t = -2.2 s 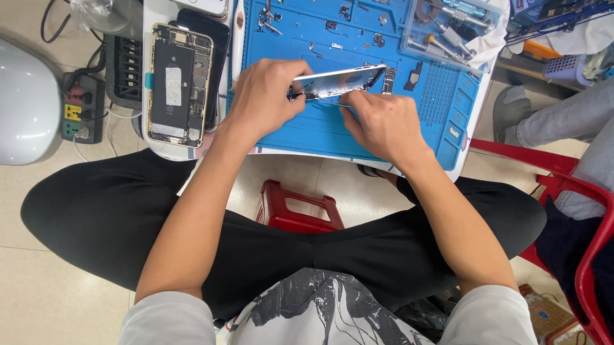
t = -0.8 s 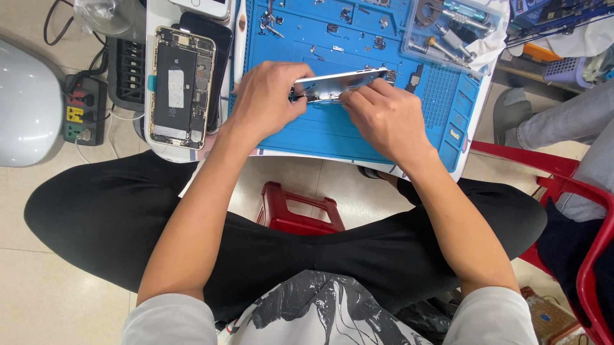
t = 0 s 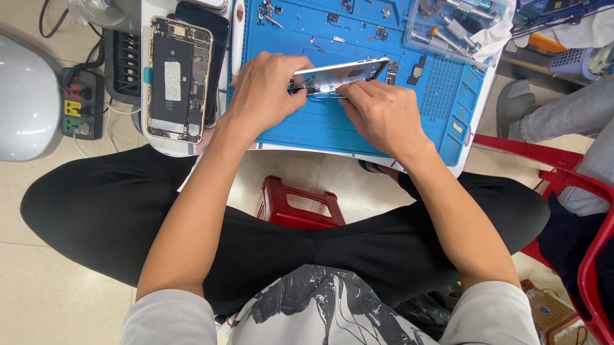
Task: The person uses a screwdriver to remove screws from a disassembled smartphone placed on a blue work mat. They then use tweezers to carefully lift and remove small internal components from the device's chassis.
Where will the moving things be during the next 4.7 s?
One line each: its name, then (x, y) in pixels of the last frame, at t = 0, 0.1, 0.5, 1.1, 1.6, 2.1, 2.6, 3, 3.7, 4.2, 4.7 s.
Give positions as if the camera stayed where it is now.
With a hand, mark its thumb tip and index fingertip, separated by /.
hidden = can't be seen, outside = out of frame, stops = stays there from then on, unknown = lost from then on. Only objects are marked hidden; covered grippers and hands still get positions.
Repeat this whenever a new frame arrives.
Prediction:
curved metal tweezers: (338, 97) (340, 100) (341, 98) (339, 99) (338, 99) (348, 99) (349, 99) stops
right hand: (347, 96)/(347, 97) (347, 96)/(347, 97) (348, 97)/(351, 100) (348, 96)/(349, 99) (347, 97)/(348, 100) (352, 99)/(354, 97) (356, 99)/(357, 97) stops

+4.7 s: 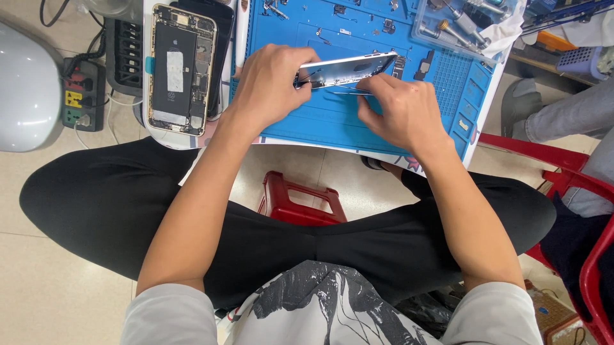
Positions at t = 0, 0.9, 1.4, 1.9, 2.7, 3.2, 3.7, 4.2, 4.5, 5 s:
silver phone chassis: (345, 71) (341, 79) (350, 72) (346, 56) (345, 54) (343, 53) (344, 54) (345, 54) (350, 56) (351, 62)
curved metal tweezers: (358, 93) (386, 91) (383, 75) (346, 95) (357, 94) (360, 92) (345, 93) (343, 92) (341, 84) (340, 79)
left hand: (305, 81)/(317, 69) (302, 82)/(319, 69) (309, 74)/(329, 51) (309, 65)/(319, 42) (315, 68)/(320, 73) (327, 90)/(320, 78) (328, 88)/(323, 72) (316, 71)/(323, 71) (311, 67)/(324, 67) (313, 70)/(331, 25)
right hand: (365, 93)/(367, 88) (379, 74)/(380, 75) (377, 70)/(381, 57) (344, 91)/(347, 89) (352, 93)/(347, 92) (354, 93)/(351, 93) (349, 90)/(349, 94) (352, 87)/(350, 93) (350, 77)/(348, 81) (348, 71)/(347, 77)

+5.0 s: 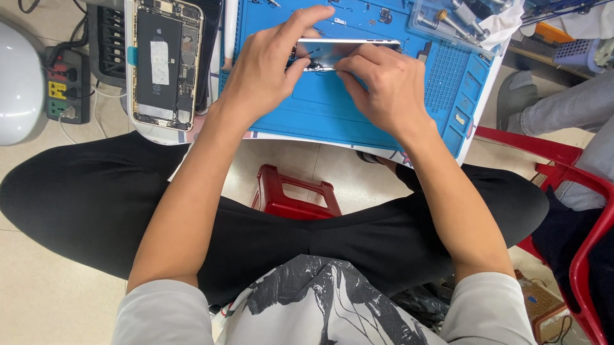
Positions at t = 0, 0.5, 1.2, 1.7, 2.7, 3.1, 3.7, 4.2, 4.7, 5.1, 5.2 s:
curved metal tweezers: (334, 70) (336, 69) (324, 70) (321, 68) (336, 80) (341, 80) (320, 86) (318, 83) (312, 67) stops
left hand: (306, 61)/(324, 12) (305, 62)/(324, 28) (297, 59)/(311, 28) stops
right hand: (342, 61)/(341, 68) (345, 62)/(345, 67) (333, 64)/(332, 69) (330, 59)/(331, 65) (335, 79)/(328, 80) (336, 79)/(335, 80) (331, 79)/(329, 88) (335, 76)/(327, 85) (331, 57)/(323, 68) (335, 54)/(325, 66) (330, 56)/(327, 66)

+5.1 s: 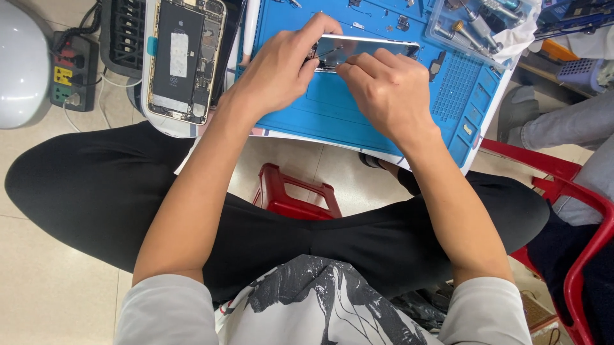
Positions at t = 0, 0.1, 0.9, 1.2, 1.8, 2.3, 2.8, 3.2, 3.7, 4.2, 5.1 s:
silver phone chassis: (364, 49) (365, 49) (358, 57) (366, 60) (359, 64) (356, 65) (358, 68) (357, 70) (358, 67) (357, 66) (377, 64)
curved metal tweezers: (333, 70) (335, 70) (404, 37) (451, 44) outside outside outside outside outside outside (466, 49)
left hand: (318, 61)/(333, 35) (317, 61)/(333, 36) (325, 67)/(332, 39) (321, 64)/(332, 44) (329, 71)/(336, 50) (336, 43)/(337, 54) (339, 47)/(342, 64) (339, 48)/(343, 64) (338, 48)/(340, 64) (336, 46)/(344, 56) (345, 46)/(365, 36)
right hand: (355, 59)/(344, 70) (350, 61)/(346, 70) (416, 52)/(392, 56) (469, 30)/(457, 12) outside outside outside outside outside outside (440, 41)/(447, 46)

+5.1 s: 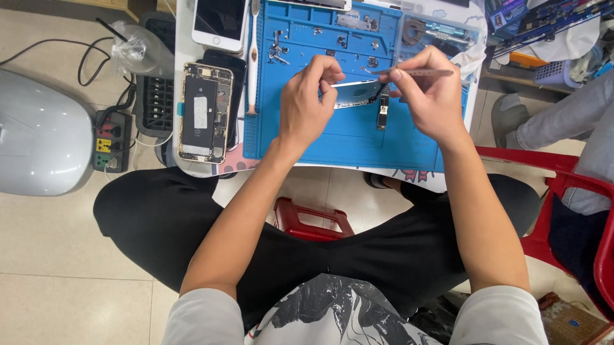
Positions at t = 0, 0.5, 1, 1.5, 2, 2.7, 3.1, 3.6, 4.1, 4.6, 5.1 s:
silver phone chassis: (350, 94) (362, 93) (358, 99) stops
curved metal tweezers: (414, 73) (409, 96) (399, 100) (400, 106) (433, 105) (421, 116) (420, 119) (406, 127) (394, 136) (389, 134) (388, 136)
left hand: (323, 85)/(337, 75) (356, 98)/(361, 87) (352, 104)/(355, 103) (353, 111)/(353, 113) (354, 110)/(356, 111) (355, 110)/(356, 110) (354, 109)/(356, 109) (352, 110)/(354, 109) (352, 109)/(353, 109) (357, 107)/(356, 108) (358, 108)/(356, 108)
right hand: (393, 70)/(400, 73) (391, 94)/(395, 95) (379, 101)/(381, 100) (379, 107)/(380, 108) (409, 98)/(413, 99) (392, 107)/(392, 103) (388, 112)/(396, 112) (380, 115)/(379, 111) (373, 121)/(367, 123) stops

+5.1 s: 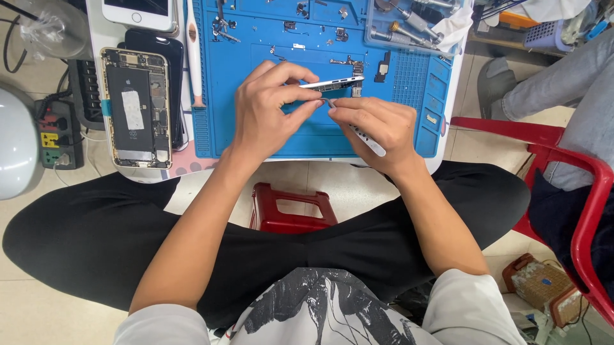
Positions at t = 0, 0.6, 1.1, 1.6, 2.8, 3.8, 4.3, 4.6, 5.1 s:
silver phone chassis: (324, 85) (317, 80) (315, 78) stops
curved metal tweezers: (358, 131) (368, 98) (326, 112) (323, 100) stops
left hand: (323, 95)/(320, 96) (286, 111)/(301, 53) (271, 95)/(292, 68) (269, 88)/(285, 73) stops
right hand: (338, 111)/(331, 115) (343, 96)/(339, 94) (305, 112)/(301, 111) (300, 99)/(298, 97) stops

